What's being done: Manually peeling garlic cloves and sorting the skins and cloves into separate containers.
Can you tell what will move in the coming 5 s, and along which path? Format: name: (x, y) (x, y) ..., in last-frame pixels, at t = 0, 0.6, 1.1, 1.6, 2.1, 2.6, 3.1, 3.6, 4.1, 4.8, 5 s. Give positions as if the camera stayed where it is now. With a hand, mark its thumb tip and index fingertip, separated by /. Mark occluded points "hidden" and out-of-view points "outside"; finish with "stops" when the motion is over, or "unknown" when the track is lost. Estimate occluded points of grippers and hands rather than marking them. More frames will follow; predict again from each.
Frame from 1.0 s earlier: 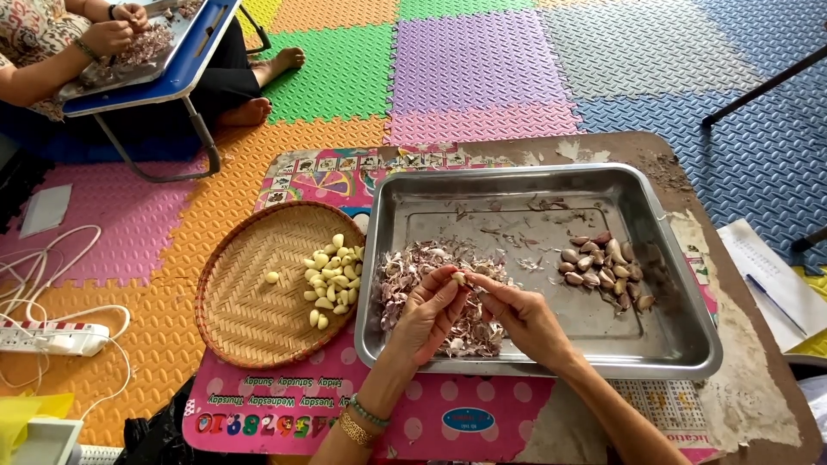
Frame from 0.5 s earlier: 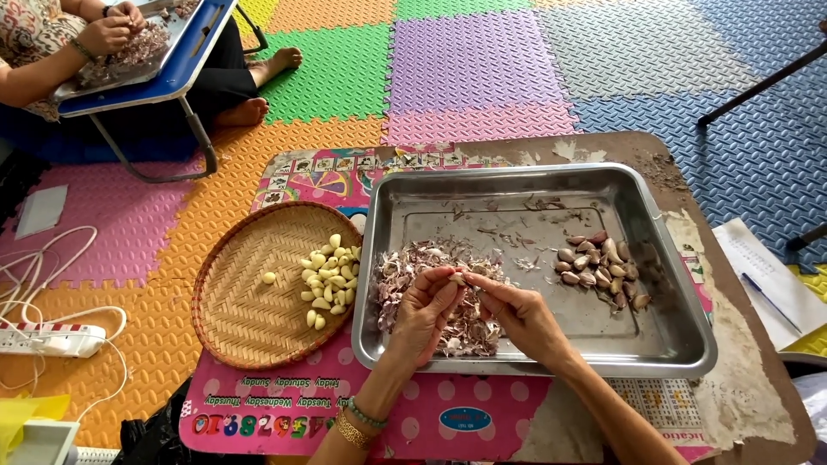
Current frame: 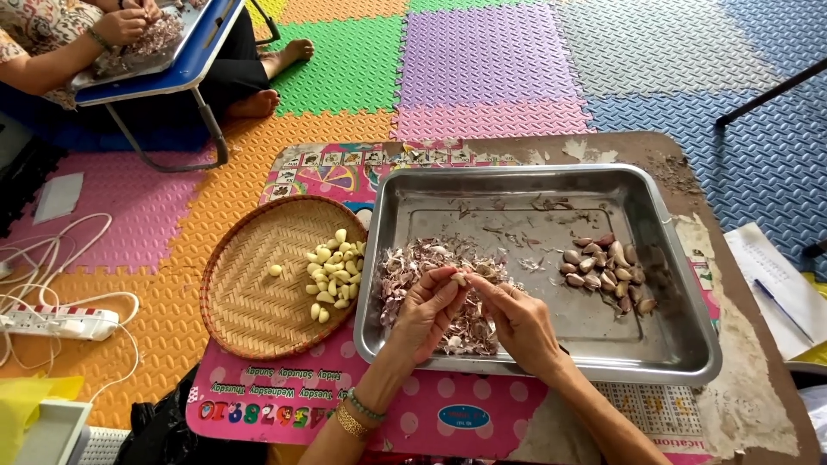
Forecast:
right hand: (485, 300)/(469, 277) (505, 284)/(489, 260) (483, 297)/(466, 273) (493, 287)/(476, 265) (491, 290)/(481, 266) (481, 297)/(464, 272) (482, 296)/(465, 274) (483, 294)/(466, 276) (491, 294)/(474, 268) (485, 297)/(467, 277) (492, 292)/(475, 273)

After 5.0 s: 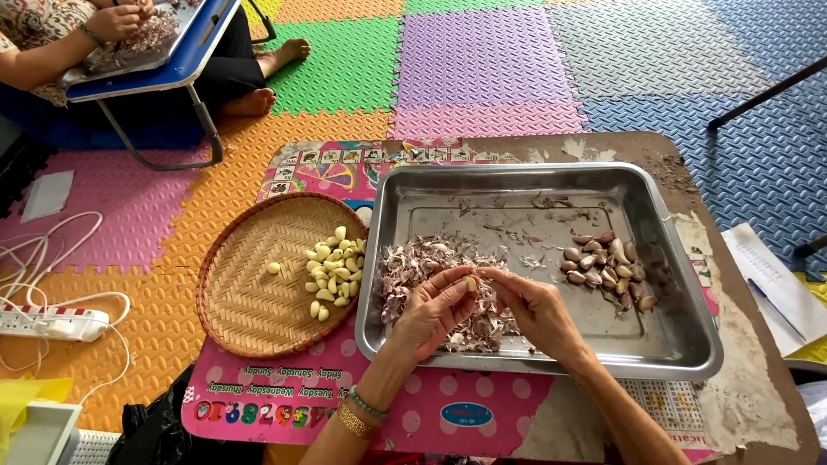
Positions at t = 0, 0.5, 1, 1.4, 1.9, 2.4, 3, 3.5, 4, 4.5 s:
small dark-handled knife: hidden hidden (500, 281) (500, 280) (501, 278) (501, 277) (500, 285) (509, 308) hidden hidden
right hand: (499, 289)/(482, 271) (501, 284)/(485, 266) (497, 292)/(483, 267) (495, 290)/(478, 276) (503, 287)/(483, 273) (502, 286)/(490, 265) (498, 293)/(485, 277) (483, 298)/(468, 270) (491, 301)/(468, 279) (501, 288)/(482, 265)

